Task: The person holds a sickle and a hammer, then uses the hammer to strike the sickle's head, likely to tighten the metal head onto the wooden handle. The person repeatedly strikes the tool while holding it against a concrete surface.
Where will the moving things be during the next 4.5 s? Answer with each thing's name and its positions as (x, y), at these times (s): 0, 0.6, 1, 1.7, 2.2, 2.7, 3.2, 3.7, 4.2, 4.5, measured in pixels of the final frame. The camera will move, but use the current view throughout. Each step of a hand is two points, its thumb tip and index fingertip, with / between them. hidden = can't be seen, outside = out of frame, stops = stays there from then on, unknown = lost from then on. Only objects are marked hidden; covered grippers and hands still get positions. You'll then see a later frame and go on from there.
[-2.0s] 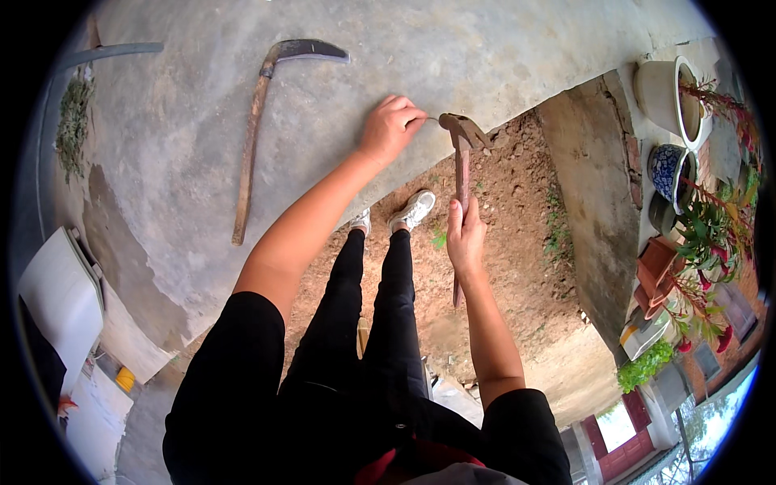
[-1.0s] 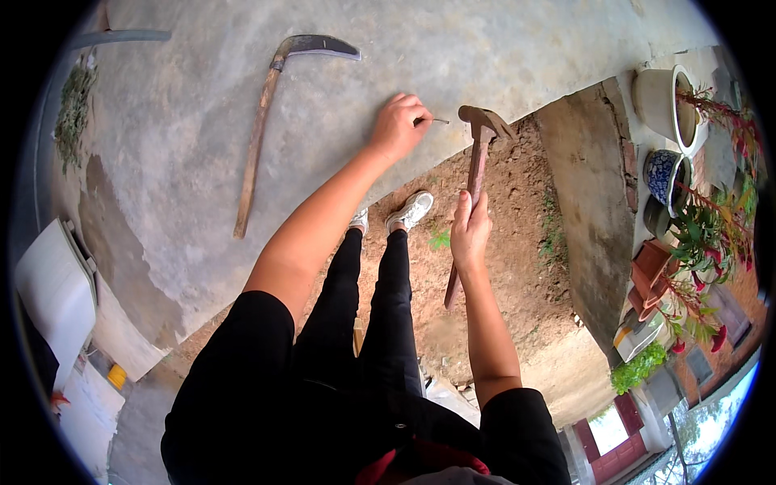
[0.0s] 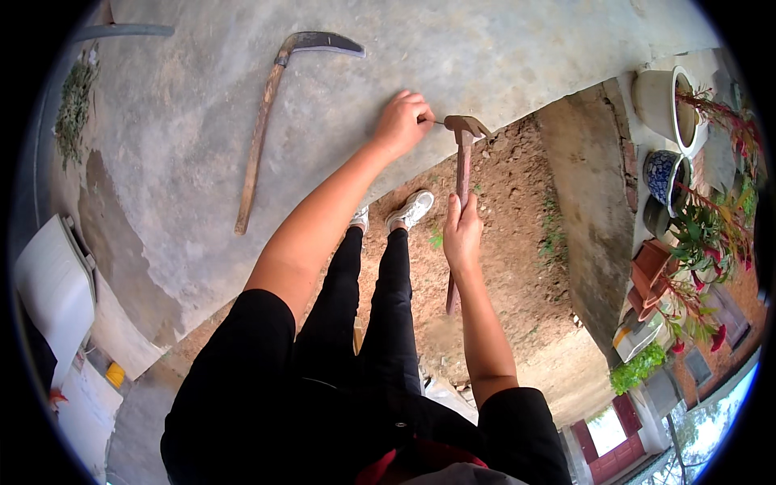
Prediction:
claw hammer with reddish handle: (463, 179) (464, 178) (474, 178) (470, 182) (475, 175) (461, 175) (466, 173) (473, 169) (463, 175) (494, 94)
right hand: (456, 196)/(459, 201) (452, 197)/(457, 199) (460, 197)/(463, 199) (457, 199)/(461, 203) (462, 193)/(466, 196) (454, 192)/(459, 195) (458, 189)/(462, 193) (459, 188)/(465, 192) (457, 188)/(466, 190) (486, 111)/(501, 110)

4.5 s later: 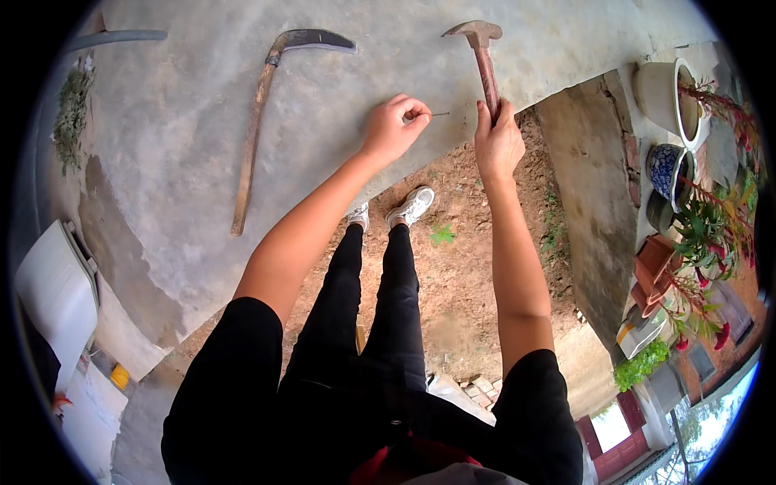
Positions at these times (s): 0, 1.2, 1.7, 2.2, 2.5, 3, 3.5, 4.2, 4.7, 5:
sickle with wooden handle: (259, 103) (309, 89) (377, 158) (376, 175) (361, 166) (367, 142) (386, 170) (390, 171) (384, 174) (377, 165)
thin metal nail: (438, 114) (455, 175) (463, 154) (483, 172) hidden hidden hidden hidden hidden hidden
left hand: (426, 118)/(427, 116) (329, 88)/(314, 76) (436, 163)/(432, 137) (458, 182)/(461, 159) (452, 166)/(454, 140) (462, 134)/(460, 111) (470, 162)/(471, 136) (460, 157)/(458, 137) (448, 159)/(445, 141) (430, 163)/(433, 145)
right hand: (483, 105)/(499, 104) (474, 172)/(470, 173) (479, 155)/(474, 151) (490, 170)/(494, 174) (487, 147)/(492, 153) (480, 110)/(481, 117) (487, 135)/(488, 145) (469, 136)/(472, 141) stops

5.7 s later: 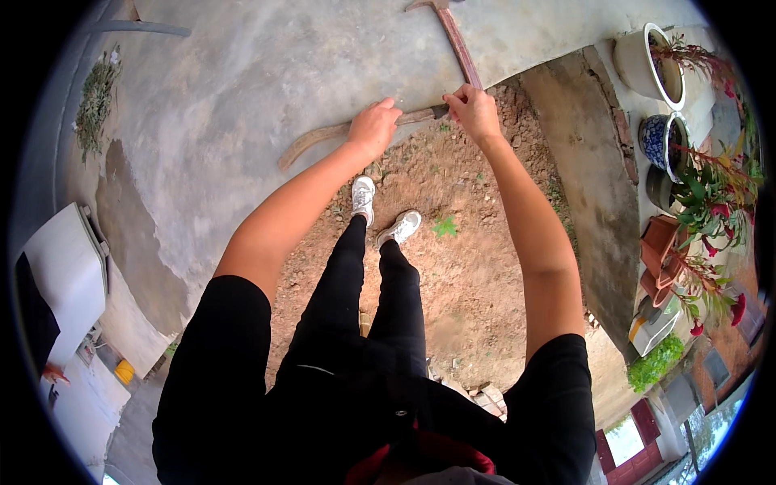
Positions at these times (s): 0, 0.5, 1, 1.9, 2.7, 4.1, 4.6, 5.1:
claw hammer with reddish handle: (461, 51) (461, 51) (461, 51) (461, 51) (464, 57) (471, 184) (475, 179) (465, 172)
left hand: (393, 126)/(399, 113) (392, 123)/(398, 117) (391, 130)/(396, 116) (422, 135)/(420, 116) (443, 117)/(442, 114) (434, 114)/(432, 111) stops
right hand: (447, 97)/(454, 105) (445, 97)/(455, 100) (443, 95)/(453, 100) (441, 106)/(449, 111) (478, 116)/(491, 105) (450, 228)/(453, 236) (453, 234)/(459, 240) (455, 239)/(463, 239)

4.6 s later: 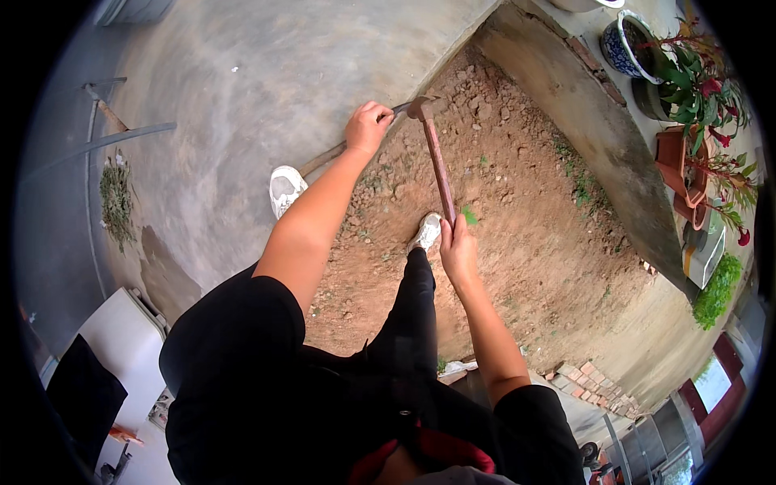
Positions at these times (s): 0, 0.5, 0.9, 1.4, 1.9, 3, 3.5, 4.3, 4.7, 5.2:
claw hammer with reddish handle: (438, 162) (414, 158) (417, 156) (422, 159) (419, 165) (433, 163) (430, 162) (429, 165) (434, 158) (426, 170)

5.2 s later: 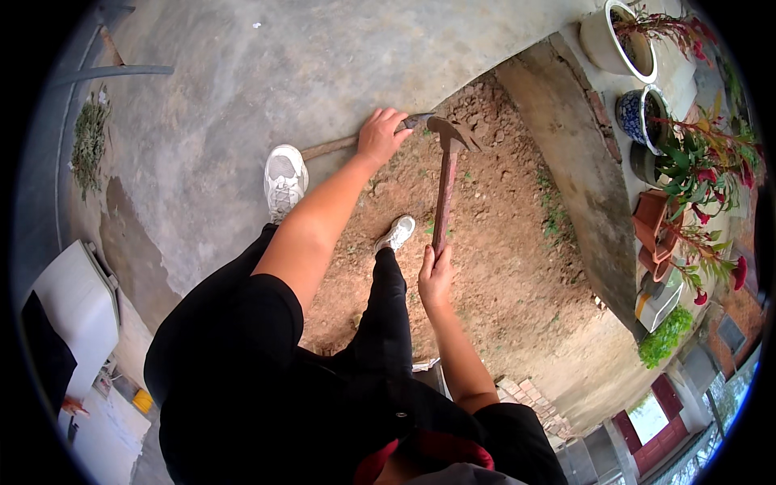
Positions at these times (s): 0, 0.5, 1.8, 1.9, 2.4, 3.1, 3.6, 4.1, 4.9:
sickle with wooden handle: (355, 139) (356, 140) (357, 139) (355, 140) (355, 140) (355, 140) (354, 140) (355, 140) (264, 52)
claw hammer with reddish handle: (444, 188) (435, 181) (438, 178) (441, 176) (449, 184) (438, 169) (448, 174) (474, 191) (415, 55)
left hand: (410, 131)/(405, 115) (411, 131)/(406, 115) (410, 132)/(405, 117) (410, 131)/(405, 116) (410, 130)/(404, 114) (410, 131)/(404, 116) (409, 131)/(404, 116) (408, 131)/(404, 115) (253, 7)/(267, 11)
right hand: (428, 246)/(435, 246) (426, 239)/(432, 240) (430, 236)/(435, 236) (431, 238)/(436, 237) (430, 242)/(436, 245) (428, 229)/(433, 231) (430, 236)/(434, 236) (447, 239)/(446, 245) (411, 100)/(430, 86)

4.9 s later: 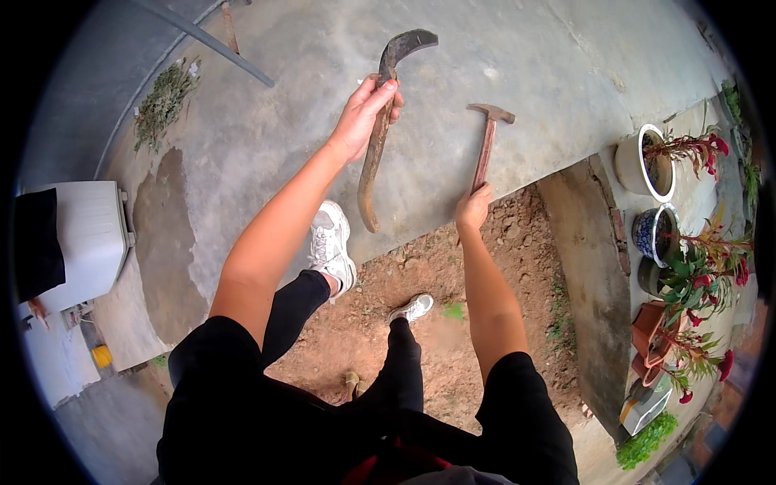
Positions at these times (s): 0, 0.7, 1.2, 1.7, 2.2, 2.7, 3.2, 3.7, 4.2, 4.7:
sickle with wooden handle: (382, 119) (489, 142) (604, 239) (485, 226) (477, 223) (469, 265) (468, 207) (458, 247) (497, 194) (502, 203)
claw hammer with reddish handle: (484, 158) (447, 245) stops
thin metal nail: hidden (527, 64) (694, 114) (515, 60) (512, 71) (530, 117) (556, 31) (485, 29) (414, 38) (424, 101)
left hand: (391, 81)/(396, 87) (497, 64)/(513, 85) outside (479, 8)/(388, 41) (461, 2)/(356, 39) outside outside/(568, 102) (404, 8)/(600, 233) (485, 47)/(644, 111) (604, 317)/(591, 276)
right hand: (466, 193)/(484, 185) (442, 262)/(447, 263) (494, 341)/(489, 341) (462, 403)/(479, 391) (452, 381)/(478, 372) (431, 378)/(457, 369) (395, 351)/(428, 344) (384, 370)/(399, 349) (440, 331)/(462, 328) (444, 309)/(467, 298)

